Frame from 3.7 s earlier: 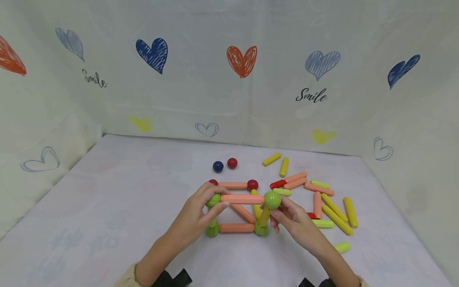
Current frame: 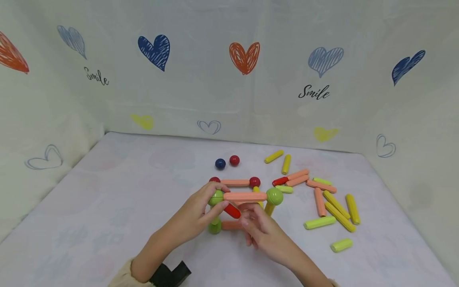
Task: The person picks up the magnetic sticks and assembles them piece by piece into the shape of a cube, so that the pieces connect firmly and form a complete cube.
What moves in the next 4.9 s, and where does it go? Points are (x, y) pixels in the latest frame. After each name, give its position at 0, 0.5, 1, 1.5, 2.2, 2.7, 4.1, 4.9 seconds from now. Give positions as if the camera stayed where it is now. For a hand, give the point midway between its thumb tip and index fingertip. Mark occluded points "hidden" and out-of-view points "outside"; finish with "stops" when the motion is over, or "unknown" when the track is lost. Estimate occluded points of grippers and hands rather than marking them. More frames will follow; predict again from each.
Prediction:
long lime green magnetic stick: (320, 223) (320, 223) (317, 224) (318, 226) (271, 234) (250, 230) (252, 230) (246, 220)
right hand: (235, 216) (292, 227) (319, 228) (315, 230) (268, 238) (246, 231) (263, 237) (245, 224)

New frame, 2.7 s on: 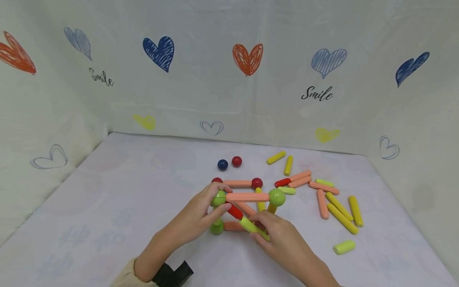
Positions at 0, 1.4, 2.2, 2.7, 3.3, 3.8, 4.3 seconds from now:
short red magnetic stick: (235, 212) (235, 212) (231, 209) (231, 209) (231, 209) (229, 205) (225, 190)
long lime green magnetic stick: (255, 229) (259, 228) (251, 220) (252, 217) (251, 218) (250, 218) (241, 213)
left hand: (228, 202) (228, 202) (226, 204) (227, 204) (218, 227) (215, 224) (213, 203)
right hand: (248, 232) (265, 238) (248, 224) (255, 226) (263, 223) (261, 229) (251, 234)

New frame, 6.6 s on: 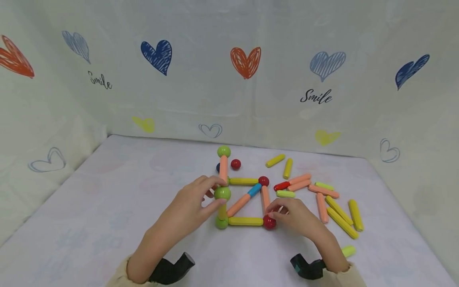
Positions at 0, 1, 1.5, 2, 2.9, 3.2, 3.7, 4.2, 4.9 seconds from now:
long pink magnetic stick: (299, 185) (297, 190) (301, 200) (301, 188) (259, 198) (253, 199) (252, 197) stops
left hand: (224, 198) (223, 198) (224, 197) (223, 198) (224, 198) (225, 198) (234, 198) stops
right hand: (268, 215) (296, 196) (300, 203) (297, 188) (252, 202) (249, 203) (250, 197) (268, 180) (237, 161)

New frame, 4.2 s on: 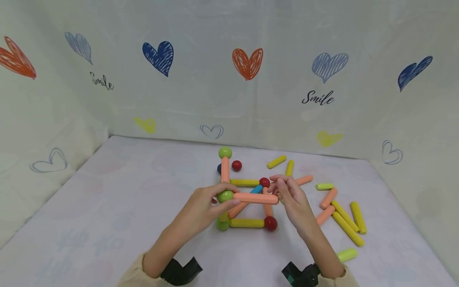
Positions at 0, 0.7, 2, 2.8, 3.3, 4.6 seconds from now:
red magnetic ball: (237, 166) (237, 166) (239, 161) (284, 187) (285, 197) (286, 197)
right hand: (270, 181) (239, 162) (239, 160) (285, 188) (284, 198) (338, 190)

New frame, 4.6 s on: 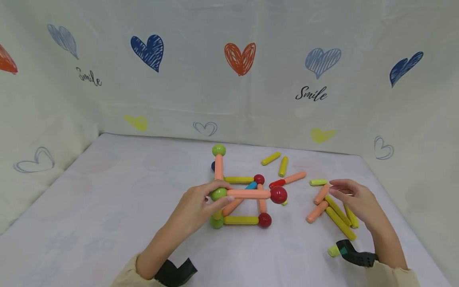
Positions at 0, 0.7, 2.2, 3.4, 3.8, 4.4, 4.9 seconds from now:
long yellow magnetic stick: (351, 216) (351, 212) (310, 195) (271, 208) stops
right hand: (331, 187) (352, 205) (310, 189) (272, 202) (269, 203) stops

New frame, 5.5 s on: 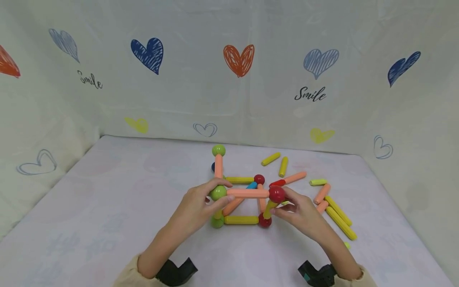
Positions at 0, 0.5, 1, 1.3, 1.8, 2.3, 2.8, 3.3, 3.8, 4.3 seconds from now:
short lime green magnetic stick: (285, 202) (285, 202) (285, 202) (285, 201) (290, 195) (296, 188) (268, 213) (236, 210) (233, 207) (233, 207)
right hand: (268, 204) (282, 199) (287, 201) (282, 200) (276, 199) (293, 191) (266, 218) (234, 220) (233, 215) (239, 218)

